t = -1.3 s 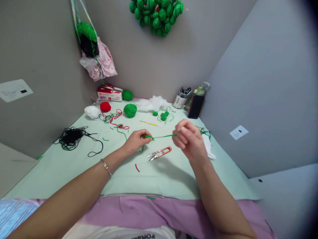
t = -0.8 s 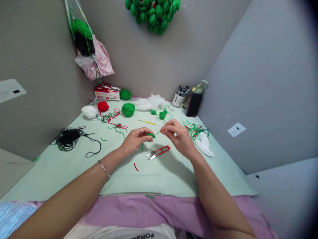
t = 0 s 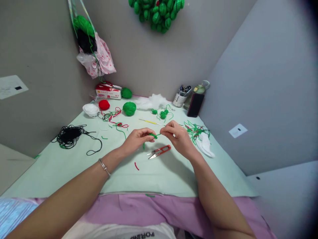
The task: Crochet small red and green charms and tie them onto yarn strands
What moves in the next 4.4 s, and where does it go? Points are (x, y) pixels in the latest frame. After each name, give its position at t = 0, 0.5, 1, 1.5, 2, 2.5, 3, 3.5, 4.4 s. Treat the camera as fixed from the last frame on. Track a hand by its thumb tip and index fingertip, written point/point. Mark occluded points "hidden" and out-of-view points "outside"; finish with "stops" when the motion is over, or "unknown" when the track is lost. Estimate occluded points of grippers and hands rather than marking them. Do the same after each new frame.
right hand: (163, 132)/(160, 134) (162, 132)/(159, 134) (159, 133)/(157, 134) (155, 138)/(150, 137) (156, 139)/(151, 140) (183, 121)/(182, 123) (164, 131)/(160, 133) (164, 131)/(160, 133) (158, 136)/(153, 134)

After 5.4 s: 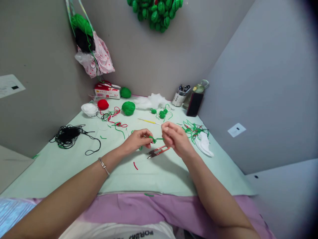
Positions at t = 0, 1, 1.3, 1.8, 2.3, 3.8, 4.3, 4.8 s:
right hand: (165, 127)/(165, 130) (162, 132)/(158, 134) (161, 133)/(158, 135) (159, 134)/(156, 135) (155, 138)/(150, 137) (175, 125)/(172, 125) (163, 132)/(159, 134) (164, 131)/(159, 134)

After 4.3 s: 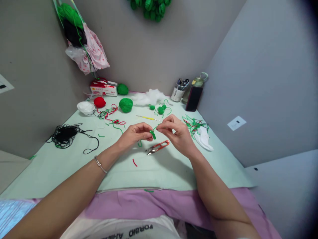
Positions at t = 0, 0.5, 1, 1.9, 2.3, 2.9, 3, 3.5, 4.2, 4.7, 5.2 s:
small green and red crochet charm: (153, 134) (152, 134) (152, 135) (151, 135) (149, 140) (151, 132) (151, 133) (149, 132) (150, 133) (150, 139) (149, 135)
right hand: (160, 128)/(157, 130) (162, 127)/(157, 130) (161, 128)/(156, 131) (154, 132)/(148, 130) (153, 135)/(149, 137) (165, 122)/(164, 123) (162, 125)/(160, 127) (161, 127)/(156, 129) (156, 129)/(155, 130) (153, 133)/(149, 133) (176, 114)/(175, 118)

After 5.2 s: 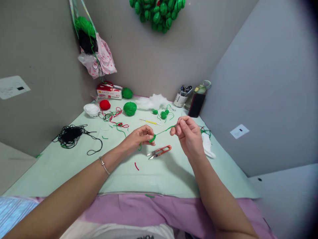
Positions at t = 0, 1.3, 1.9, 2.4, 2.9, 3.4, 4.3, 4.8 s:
small green and red crochet charm: (152, 139) (148, 131) (150, 134) (151, 133) (151, 134) (154, 140) (156, 146) (155, 146)
left hand: (154, 137)/(153, 135) (153, 133)/(153, 131) (154, 135)/(154, 134) (153, 133)/(153, 132) (154, 135)/(154, 135) (157, 142)/(155, 142) (160, 148)/(158, 144) (158, 143)/(156, 142)
right hand: (179, 120)/(178, 124) (162, 135)/(157, 137) (158, 136)/(155, 138) (158, 135)/(155, 135) (155, 137)/(154, 135) (155, 137)/(154, 139) (161, 129)/(163, 132) (166, 124)/(167, 124)

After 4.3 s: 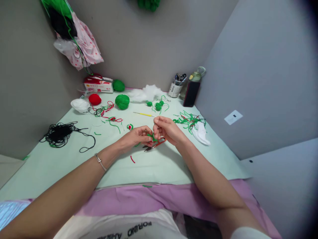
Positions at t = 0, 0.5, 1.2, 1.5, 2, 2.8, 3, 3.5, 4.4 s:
small green and red crochet charm: (151, 138) (150, 138) (141, 124) (139, 124) (143, 126) (143, 127) (143, 127) (140, 137) (140, 137)
orange thread snips: (156, 145) (156, 145) (156, 135) (155, 122) (152, 126) (156, 119) (158, 131) (153, 129) (153, 129)
left hand: (154, 139)/(152, 136) (152, 135)/(150, 134) (143, 124)/(144, 119) (143, 123)/(143, 116) (146, 127)/(147, 118) (145, 126)/(146, 116) (146, 127)/(147, 117) (143, 120)/(146, 119) (141, 120)/(142, 119)
right hand: (154, 120)/(157, 123) (160, 115)/(161, 115) (159, 139)/(157, 139) (157, 125)/(151, 124) (151, 125)/(147, 128) (156, 120)/(151, 122) (158, 120)/(155, 117) (149, 126)/(150, 128) (153, 121)/(156, 123)

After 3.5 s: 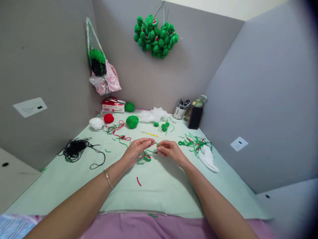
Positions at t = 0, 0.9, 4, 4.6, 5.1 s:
left hand: (152, 142)/(154, 141) (150, 142)/(151, 140) (155, 166)/(161, 170) (137, 141)/(141, 143) (105, 125)/(106, 127)
right hand: (157, 148)/(157, 149) (161, 143)/(163, 144) unknown

